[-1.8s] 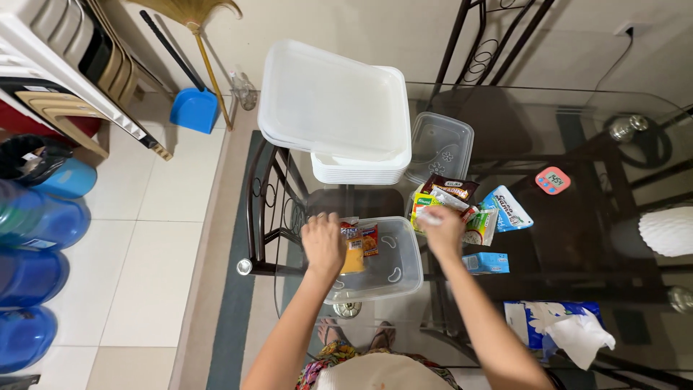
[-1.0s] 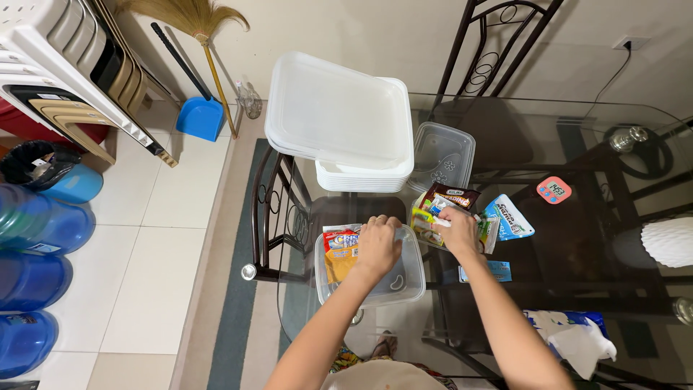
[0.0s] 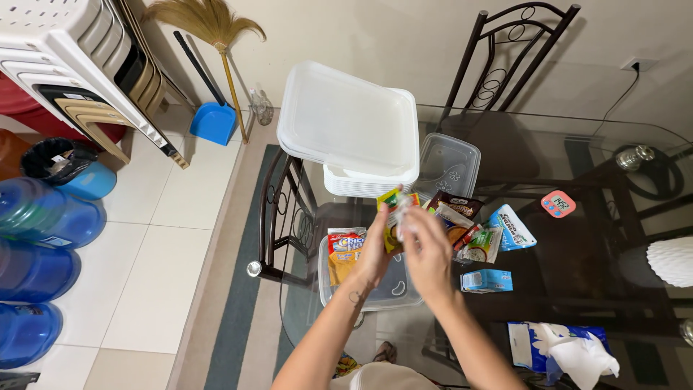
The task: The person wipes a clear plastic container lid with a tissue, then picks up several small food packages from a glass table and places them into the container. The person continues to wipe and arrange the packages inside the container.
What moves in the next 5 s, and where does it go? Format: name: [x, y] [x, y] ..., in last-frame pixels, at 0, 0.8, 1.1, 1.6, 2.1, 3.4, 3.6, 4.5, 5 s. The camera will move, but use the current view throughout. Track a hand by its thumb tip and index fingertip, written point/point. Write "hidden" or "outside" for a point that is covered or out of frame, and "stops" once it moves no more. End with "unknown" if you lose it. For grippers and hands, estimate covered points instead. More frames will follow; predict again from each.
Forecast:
crumpled white tissue: [403, 211] [386, 225] [399, 212] [399, 233] [419, 209] [405, 229] [407, 205] [395, 237] [393, 238]
yellow Knorr seasoning packets: [394, 217] [385, 215] [399, 217] [396, 218] [404, 226] [414, 222] [413, 223] [419, 211] [420, 213]
left hand: [382, 205]/[408, 205] [364, 198]/[382, 174] [385, 202]/[402, 182] [369, 199]/[387, 175] [393, 209]/[415, 204] [387, 210]/[412, 208] [387, 208]/[413, 204] [379, 199]/[406, 199] [378, 205]/[400, 191]
right hand: [405, 232]/[406, 218] [404, 237]/[396, 226] [408, 231]/[403, 220] [410, 245]/[408, 238] [426, 227]/[423, 215] [415, 226]/[409, 215] [418, 224]/[412, 207] [405, 245]/[399, 231] [404, 246]/[395, 233]

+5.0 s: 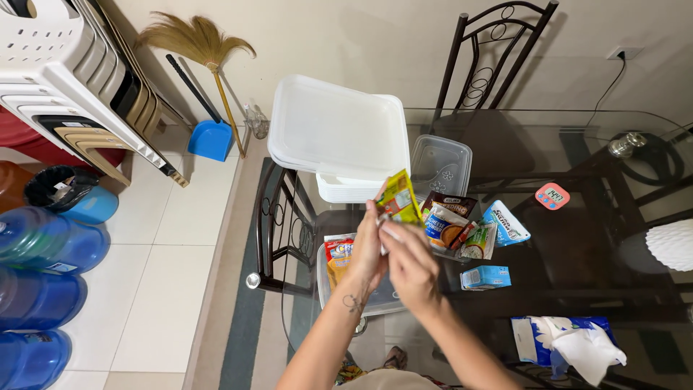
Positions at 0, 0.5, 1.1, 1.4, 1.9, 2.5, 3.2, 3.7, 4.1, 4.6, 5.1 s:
crumpled white tissue: [383, 232] [413, 215] [442, 199] [384, 235] [394, 243] [379, 277] [410, 249] [464, 243] [476, 260] [444, 237] [411, 213]
yellow Knorr seasoning packets: [400, 203] [379, 198] [362, 217] [380, 219] [297, 232] [335, 274] stops
red barbecue powder packet: [462, 235] [462, 235] [462, 235] [462, 235] [462, 235] [462, 235] [462, 235] [468, 222] [434, 255] [403, 208] [392, 224]
left hand: [367, 201]/[389, 187] [377, 205]/[381, 181] [382, 212]/[392, 202] [370, 206]/[400, 209] [351, 214]/[359, 206] [332, 270]/[335, 270] [337, 254]/[338, 248] [412, 246]/[408, 234] [440, 258]/[452, 231] [377, 203]/[397, 188] [374, 206]/[402, 193]
right hand: [395, 239]/[385, 227] [399, 230]/[395, 213] [434, 210]/[434, 198] [401, 232]/[387, 219] [402, 244]/[393, 235] [371, 278]/[374, 272] [400, 246]/[403, 243] [461, 233]/[473, 230] [453, 257]/[458, 252] [396, 237]/[388, 212] [404, 231]/[398, 213]

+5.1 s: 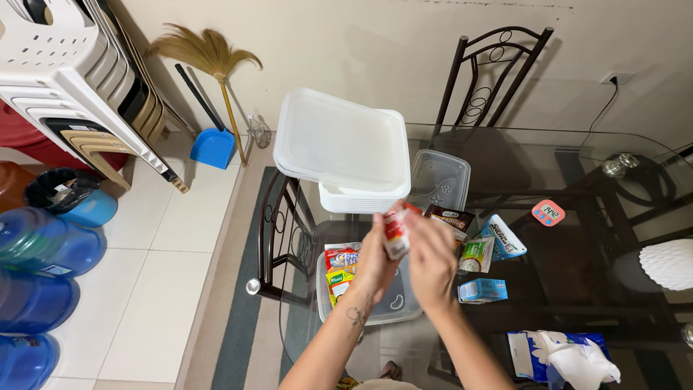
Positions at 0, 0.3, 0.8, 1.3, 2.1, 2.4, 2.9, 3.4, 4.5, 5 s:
crumpled white tissue: [413, 222] [402, 221] [408, 200] [407, 205] [393, 234] [398, 226] [406, 213] [388, 214] [393, 234] [399, 224]
red barbecue powder packet: [397, 229] [395, 230] [398, 220] [402, 221] [406, 211] [403, 219] [401, 222] [403, 212] [399, 217] [390, 207]
left hand: [377, 215]/[404, 203] [371, 216]/[401, 204] [375, 208]/[398, 193] [380, 210]/[403, 197] [384, 197]/[402, 208] [385, 201]/[411, 193] [388, 210]/[408, 202] [372, 209]/[416, 210] [385, 206]/[395, 188] [390, 205]/[396, 202]
right hand: [405, 239]/[400, 222] [408, 232]/[401, 218] [421, 217]/[414, 201] [421, 222]/[413, 205] [407, 241]/[400, 228] [410, 235]/[407, 222] [413, 236]/[408, 222] [405, 232]/[399, 221] [408, 250]/[399, 239] [401, 237]/[402, 223]

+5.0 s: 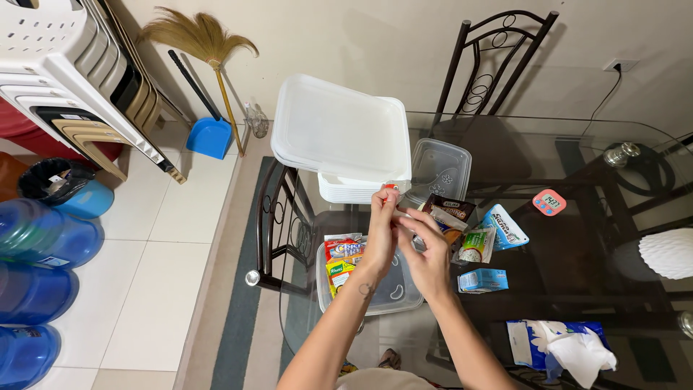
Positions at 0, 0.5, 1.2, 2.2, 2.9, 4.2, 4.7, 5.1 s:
crumpled white tissue: [398, 217] [404, 209] [413, 198] [376, 297] [454, 230] [382, 197] [392, 207] [393, 214]
red barbecue powder packet: [390, 200] [421, 227] [410, 221] [336, 277] [347, 284] stops
blue cheese powder packet: [449, 231] [449, 231] [449, 231] [449, 231] [433, 230] [381, 228] [382, 217] [382, 204]
left hand: [389, 197]/[395, 194] [402, 216]/[402, 200] [391, 209]/[404, 203] [341, 283]/[343, 276] [359, 271]/[353, 257] [364, 207]/[390, 207] [360, 206]/[378, 190] [349, 197]/[366, 180]
right hand: [400, 230]/[401, 216] [446, 225]/[442, 214] [416, 214]/[415, 202] [371, 292]/[371, 285] [456, 219]/[464, 211] [391, 229]/[384, 205] [396, 224]/[394, 205] [405, 228]/[403, 207]

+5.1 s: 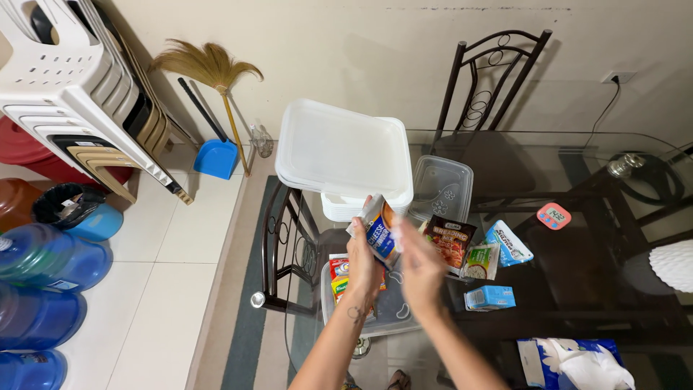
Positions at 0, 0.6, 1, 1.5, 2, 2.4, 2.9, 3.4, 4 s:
crumpled white tissue: [396, 233] [414, 226] [397, 236] [383, 249] [385, 257] [417, 218] [397, 242] [380, 284] [374, 266]
blue cheese powder packet: [379, 232] [386, 238] [387, 252] [395, 242] [397, 249] [405, 258] [400, 258] [393, 251] [394, 247]
left hand: [353, 217]/[369, 199] [346, 216]/[376, 215] [365, 211]/[375, 229] [377, 215]/[393, 202] [369, 221]/[394, 213] [383, 232]/[402, 219] [378, 222]/[407, 215] [367, 220]/[389, 208] [369, 222]/[395, 217]
right hand: [409, 247]/[406, 226] [425, 243]/[422, 227] [404, 255]/[404, 240] [396, 266]/[391, 251] [403, 266]/[392, 254] [418, 231]/[413, 217] [405, 259]/[400, 251] [402, 287]/[387, 279] [390, 274]/[376, 263]

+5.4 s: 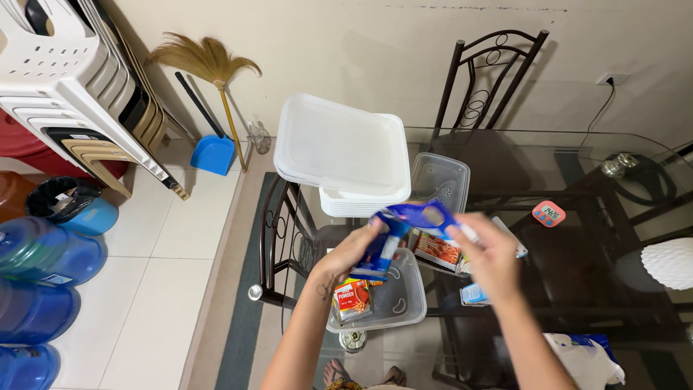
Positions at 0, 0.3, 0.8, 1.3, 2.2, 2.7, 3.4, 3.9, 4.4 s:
crumpled white tissue: [466, 232] [483, 233] [452, 241] [387, 218] [422, 234] [432, 226] [391, 198] [375, 226] [371, 255]
blue cheese powder packet: [403, 231] [437, 236] [405, 237] [420, 222] [398, 227] [394, 220] [398, 219] [400, 218] [381, 209]
left hand: [376, 219]/[396, 236] [397, 256]/[403, 252] [396, 220]/[401, 216] [388, 216]/[404, 220] [367, 208]/[382, 215] [363, 214]/[397, 208] [372, 206]/[409, 210] [365, 211]/[402, 218] [362, 204]/[404, 219]
right hand: [450, 231]/[452, 218] [471, 213]/[461, 207] [460, 226]/[447, 216] [399, 233]/[394, 210] [424, 231]/[416, 217] [427, 224]/[432, 209] [404, 216]/[393, 201] [396, 237]/[381, 223] [389, 262]/[376, 253]

